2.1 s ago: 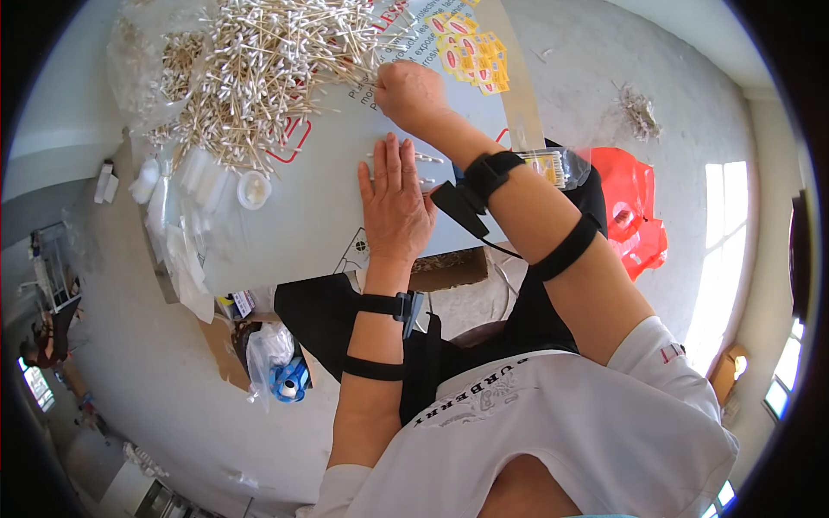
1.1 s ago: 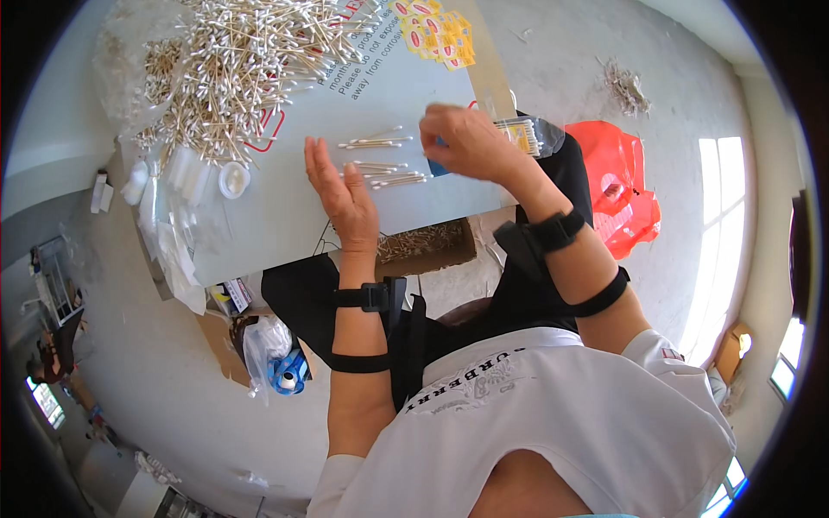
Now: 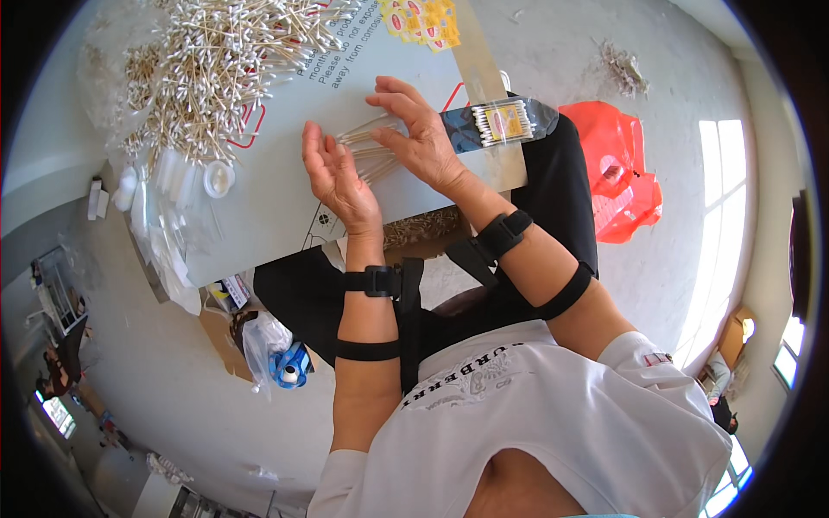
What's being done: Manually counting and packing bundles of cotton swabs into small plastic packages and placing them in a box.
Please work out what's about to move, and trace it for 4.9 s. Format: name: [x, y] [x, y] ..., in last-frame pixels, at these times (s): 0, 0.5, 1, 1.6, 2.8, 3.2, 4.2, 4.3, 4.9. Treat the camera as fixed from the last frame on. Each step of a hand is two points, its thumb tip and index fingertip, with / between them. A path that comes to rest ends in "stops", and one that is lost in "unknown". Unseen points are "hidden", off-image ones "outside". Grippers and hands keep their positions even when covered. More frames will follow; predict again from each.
bunch of cotton swabs: [369, 148] [381, 148] [382, 148] stops
left hand: [335, 146]/[308, 125] [408, 172]/[361, 128] [406, 173]/[364, 128] [375, 141]/[337, 115] [411, 180]/[369, 132] [417, 179]/[369, 132] unknown
right hand: [372, 128]/[368, 102] [392, 144]/[396, 140] [394, 137]/[393, 129] [410, 115]/[400, 94] [424, 156]/[414, 135] [420, 160]/[418, 155] [423, 160]/[413, 148] stops

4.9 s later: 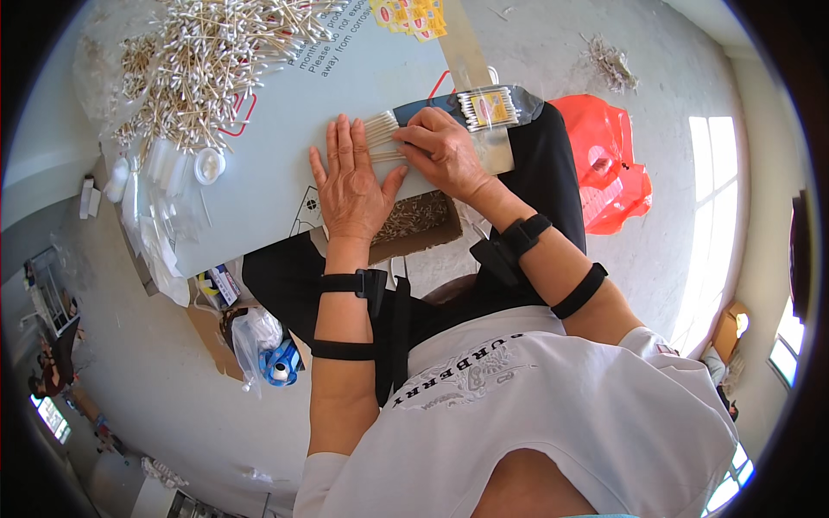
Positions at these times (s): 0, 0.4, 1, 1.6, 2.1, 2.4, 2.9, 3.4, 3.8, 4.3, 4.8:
right hand: [406, 149]/[399, 135] [402, 142]/[397, 126] [400, 133]/[396, 118] [384, 106]/[387, 102] [331, 39]/[339, 33] [365, 53]/[372, 52] [387, 67]/[392, 67] [370, 105]/[373, 98] [336, 78]/[329, 71] [399, 114]/[409, 109] [382, 106]/[381, 100]

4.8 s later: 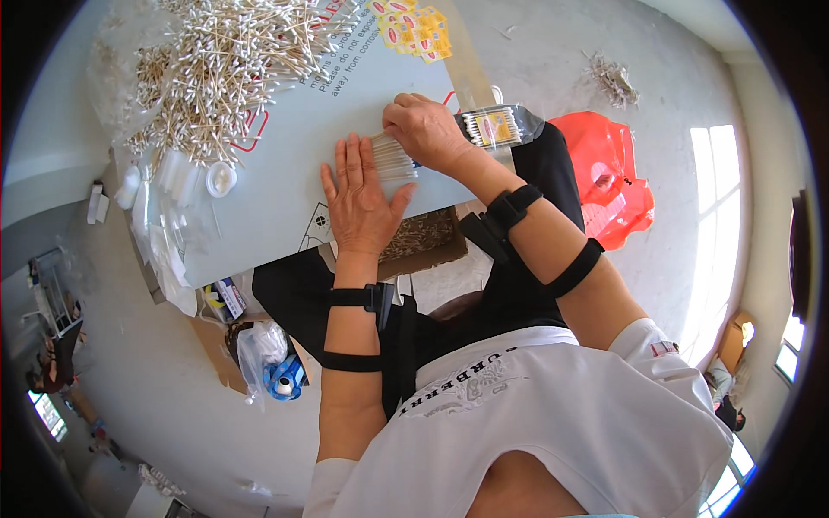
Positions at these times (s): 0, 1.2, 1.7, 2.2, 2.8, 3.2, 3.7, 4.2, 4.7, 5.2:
bunch of cotton swabs: [387, 158] [418, 138] [423, 143] [427, 142] stops
left hand: [408, 185]/[363, 140] [426, 149]/[396, 111] [438, 165]/[409, 120] [447, 173]/[417, 127] [450, 173]/[417, 125] unknown
right hand: [389, 126]/[388, 120] [436, 147]/[423, 108] [441, 156]/[429, 124] [442, 156]/[433, 132] [452, 135]/[454, 130] [447, 133]/[448, 132] [457, 144]/[453, 140] [468, 149]/[472, 140] [452, 151]/[452, 129] [450, 123]/[442, 90]

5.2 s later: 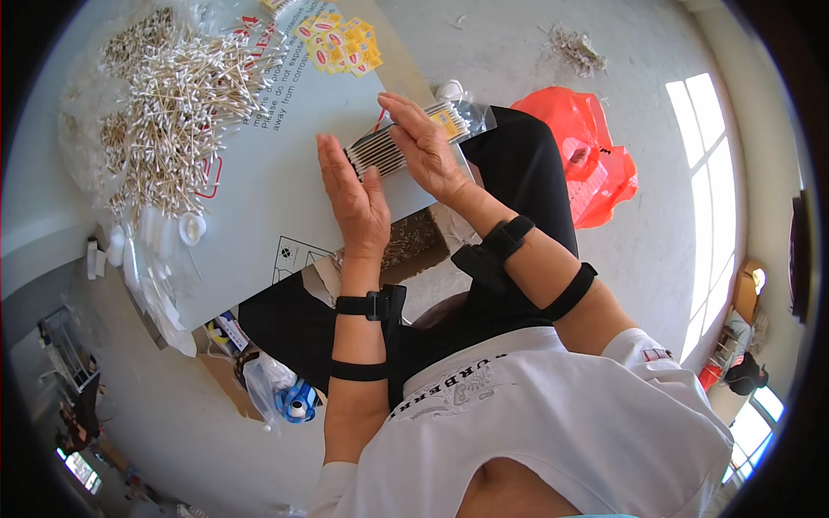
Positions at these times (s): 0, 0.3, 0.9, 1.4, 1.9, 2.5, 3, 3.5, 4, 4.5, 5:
bunch of cotton swabs: [377, 153] [372, 156] [375, 157] [376, 157] [373, 160] [378, 155] [379, 156] [382, 152] [398, 142] [403, 140] [413, 139]
left hand: [382, 165]/[338, 134] [334, 142]/[315, 120] [349, 178]/[326, 148] [357, 173]/[340, 137] [341, 163]/[332, 122] unknown
right hand: [392, 133]/[378, 101] [382, 130]/[369, 102] [376, 127]/[370, 120] [376, 129]/[380, 126] [380, 128]/[383, 123] [398, 177]/[378, 142] [402, 180]/[382, 155] [422, 165]/[410, 122] unknown

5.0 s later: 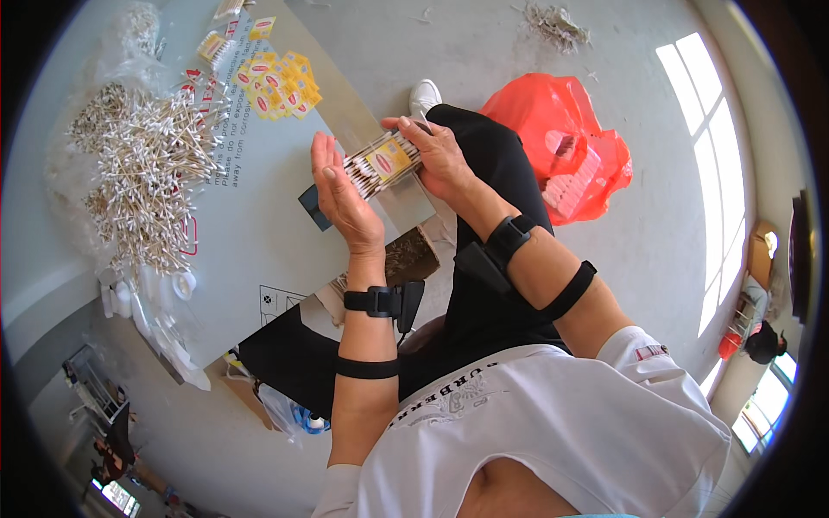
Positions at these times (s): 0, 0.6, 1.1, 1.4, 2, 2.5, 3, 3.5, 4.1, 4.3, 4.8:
bunch of cotton swabs: [367, 174] [383, 162] hidden hidden hidden hidden hidden hidden hidden hidden hidden
small bunch of cotton swabs: hidden hidden hidden hidden [215, 156] [277, 210] [280, 213] [284, 216] [284, 216] [289, 213] [289, 219]
left hand: [326, 167]/[321, 133] [321, 167]/[317, 134] [323, 170]/[314, 143] [259, 238]/[247, 229] [258, 249]/[243, 240] [276, 245]/[238, 230] [299, 239]/[262, 217] [279, 253]/[244, 234] [281, 243]/[251, 225] [291, 230]/[268, 213] [289, 233]/[267, 223]
right hand: [401, 118]/[383, 124] [413, 108]/[385, 121] [420, 107]/[397, 116] [369, 142]/[367, 120] [236, 154]/[241, 147] [304, 199]/[291, 181] [290, 200]/[281, 186] [281, 157]/[288, 153] [271, 172]/[271, 163] [262, 161]/[267, 157] [287, 159]/[292, 158]

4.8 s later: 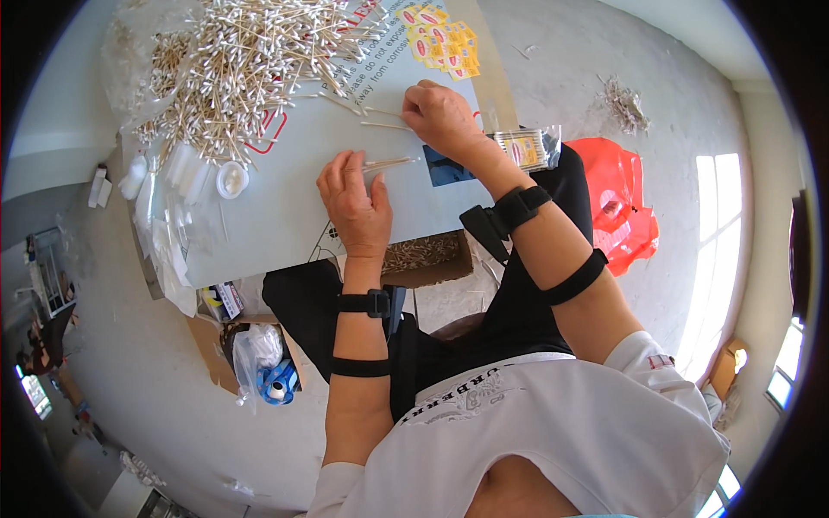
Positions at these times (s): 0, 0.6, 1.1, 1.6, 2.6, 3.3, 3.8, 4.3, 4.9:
right hand: [408, 109]/[413, 111] [402, 148]/[406, 144] [355, 126]/[357, 120] [357, 112]/[367, 109] [353, 110]/[361, 107] [359, 116]/[365, 113] [361, 131]/[369, 122] [376, 102]/[381, 101] [341, 80]/[354, 70]

